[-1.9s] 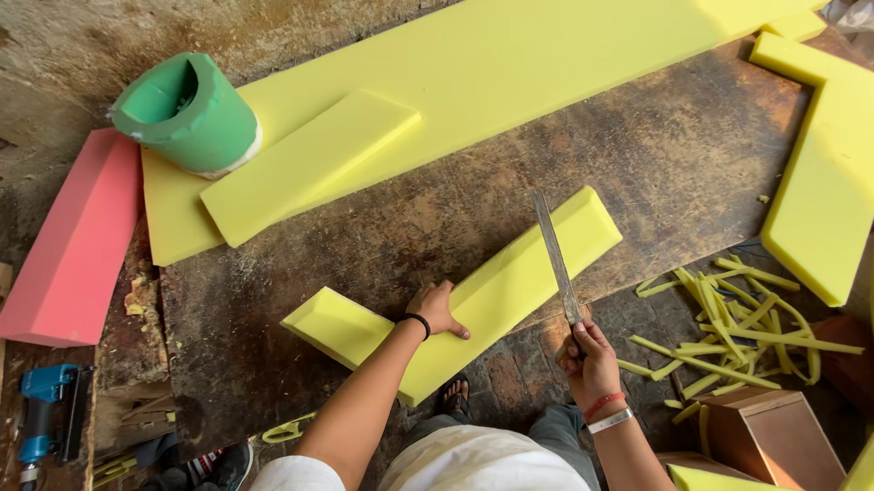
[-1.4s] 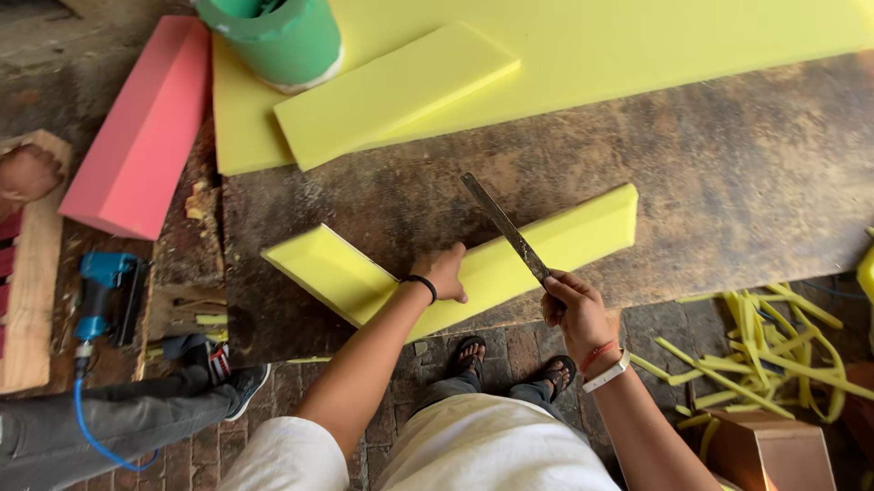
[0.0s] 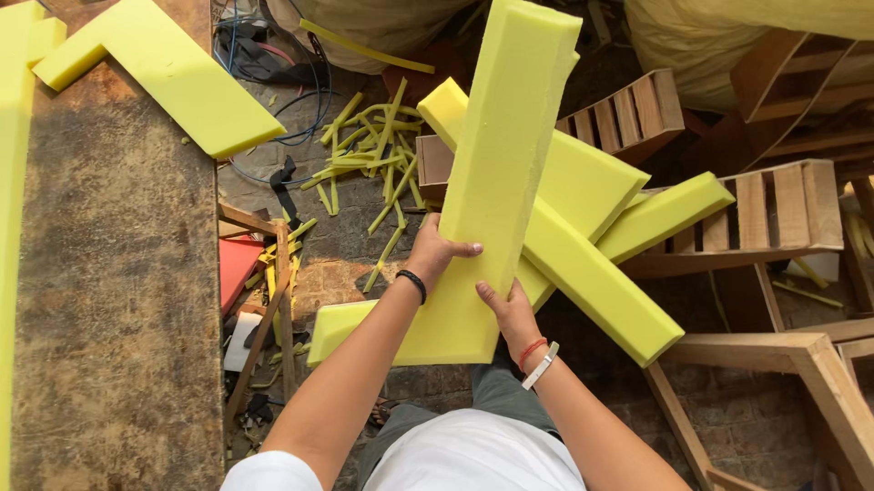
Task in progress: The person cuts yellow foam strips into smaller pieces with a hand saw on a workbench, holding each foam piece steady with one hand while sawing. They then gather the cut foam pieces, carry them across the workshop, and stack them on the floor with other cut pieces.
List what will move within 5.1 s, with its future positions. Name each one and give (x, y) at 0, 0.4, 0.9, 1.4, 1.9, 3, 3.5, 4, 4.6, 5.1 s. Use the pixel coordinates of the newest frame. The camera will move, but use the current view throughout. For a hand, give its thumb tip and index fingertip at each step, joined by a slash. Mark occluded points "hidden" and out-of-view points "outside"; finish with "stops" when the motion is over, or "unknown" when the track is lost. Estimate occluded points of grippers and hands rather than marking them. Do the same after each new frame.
bevelled L-shaped yellow foam piece: (489, 211) (543, 179) (516, 175) (480, 168) (480, 168) hidden hidden hidden hidden hidden
flat L-shaped yellow foam piece: (184, 75) (184, 75) (184, 75) (184, 75) (184, 75) (71, 295) outside outside hidden hidden
left hand: (476, 249)/(456, 219) (494, 252)/(479, 240) (400, 288)/(394, 286) (308, 354)/(307, 349) (236, 397)/(240, 390) (87, 439)/(108, 443) outside outside outside outside
right hand: (483, 286)/(486, 278) (568, 214)/(581, 210) (512, 206)/(521, 194) (359, 298)/(359, 286) (297, 303)/(299, 291) (109, 359)/(119, 360) (79, 490)/outside outside (130, 426)/(139, 429) outside

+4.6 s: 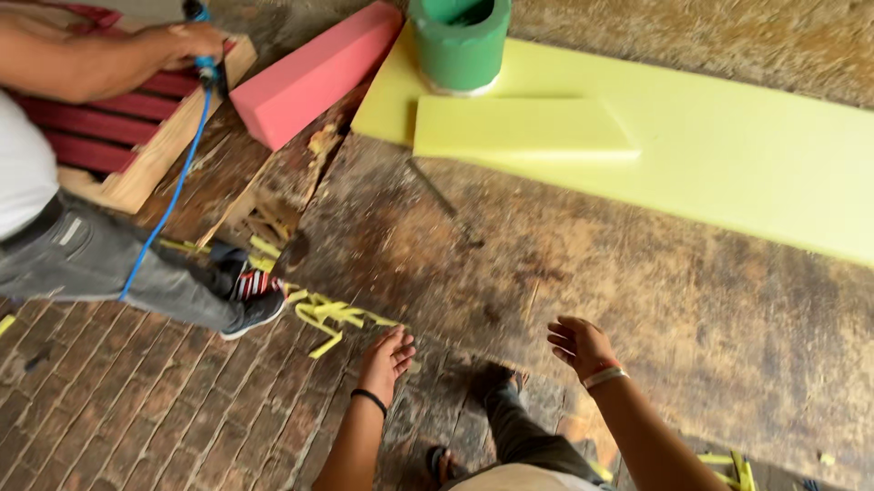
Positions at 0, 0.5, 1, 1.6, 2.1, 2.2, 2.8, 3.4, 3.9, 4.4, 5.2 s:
long yellow foam sheet: (724, 157) (724, 157) (724, 157) (639, 107) (706, 118) (725, 121) (707, 263) (426, 417) outside outside outside
short yellow foam slab with slanted end: (519, 128) (519, 128) (524, 143) (607, 101) (684, 142) (706, 154) (486, 297) outside hidden hidden outside
green foam container: (460, 41) (460, 41) (459, 52) (442, 37) (421, 62) (421, 62) (421, 62) (421, 62) hidden hidden hidden
left hand: (397, 335)/(401, 330) (456, 237)/(451, 232) (447, 113)/(431, 62) (426, 72)/(425, 43) (451, 142)/(442, 128) (462, 217)/(461, 226) (475, 321)/(469, 314) outside unknown
right hand: (565, 313)/(558, 312) (553, 212)/(542, 214) (531, 169)/(526, 184) (636, 161)/(672, 159) unknown

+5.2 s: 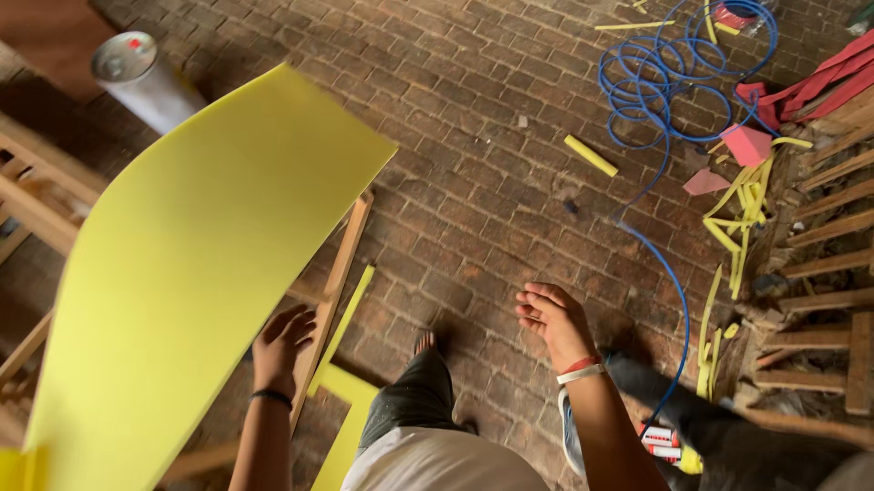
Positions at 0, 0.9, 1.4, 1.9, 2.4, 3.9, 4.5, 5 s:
left hand: (299, 319)/(303, 310) outside outside outside outside outside outside outside
right hand: (548, 298)/(544, 290) (723, 31)/(722, 38) outside outside outside outside outside outside

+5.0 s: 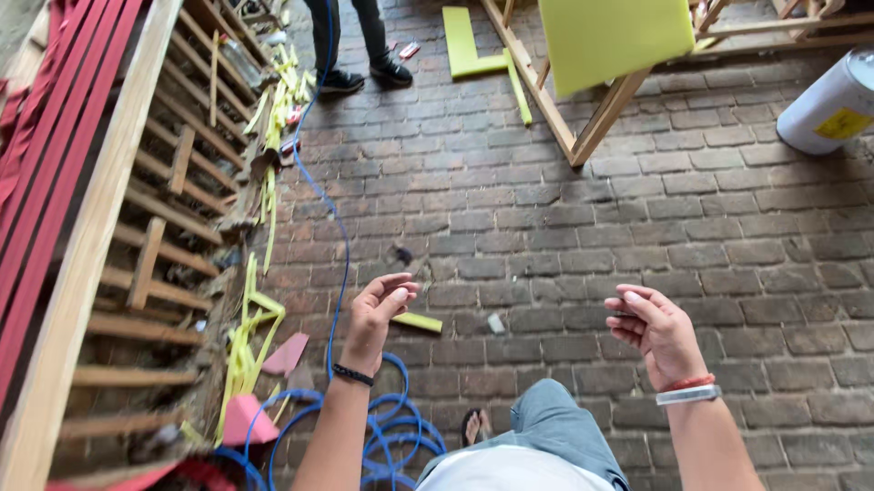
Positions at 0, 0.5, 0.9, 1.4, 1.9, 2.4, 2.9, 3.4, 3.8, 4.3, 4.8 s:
left hand: (401, 292)/(406, 278) (419, 75)/(422, 72) outside outside outside outside outside outside outside outside outside
right hand: (631, 298)/(620, 292) (601, 64)/(593, 67) outside outside outside outside outside outside outside outside outside

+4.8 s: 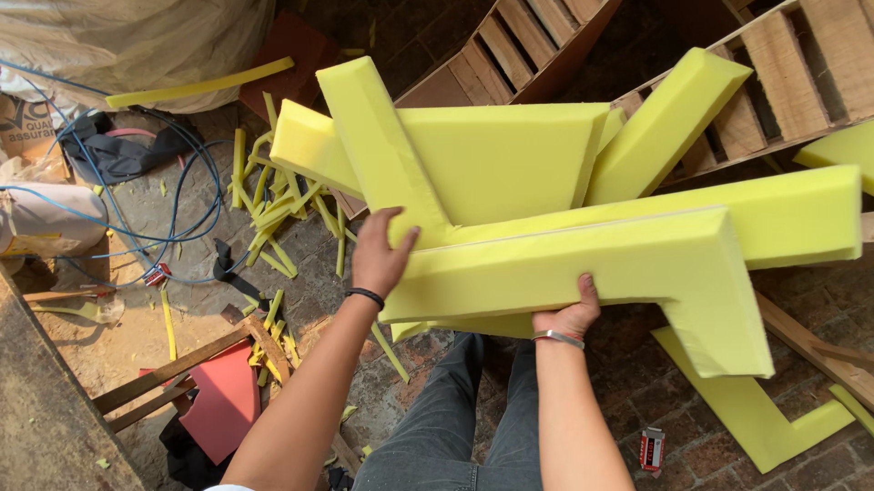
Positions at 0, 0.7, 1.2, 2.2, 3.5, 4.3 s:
bevelled L-shaped yellow foam piece: (574, 266) (654, 364) outside outside outside outside
bevelled L-shaped yellow foam piece: (574, 221) (640, 304) (766, 434) outside outside outside
wide trapezoid yellow foam panel: (492, 166) (444, 227) (482, 269) outside outside outside
left hand: (420, 234)/(404, 215) (442, 254)/(438, 248) (448, 294)/(439, 276) outside outside outside
right hand: (583, 278)/(576, 252) (748, 376)/(737, 331) outside outside outside outside

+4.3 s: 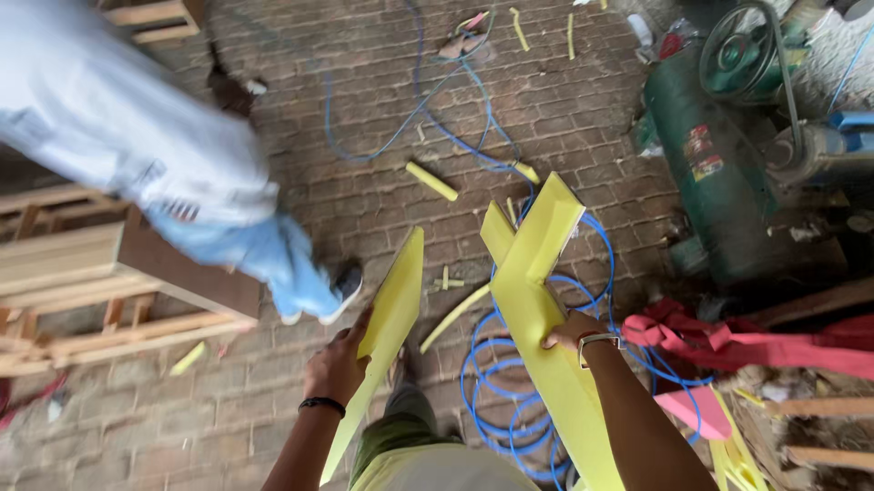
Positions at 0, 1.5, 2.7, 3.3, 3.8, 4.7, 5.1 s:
bevelled L-shaped yellow foam piece: (535, 321) outside outside outside outside outside outside
bevelled L-shaped yellow foam piece: (498, 235) outside outside outside outside outside outside
wide trapezoid yellow foam panel: (386, 327) outside outside outside outside outside outside
left hand: (367, 362)/(367, 307) outside outside outside outside outside outside
right hand: (548, 344)/(568, 323) outside outside outside outside outside outside

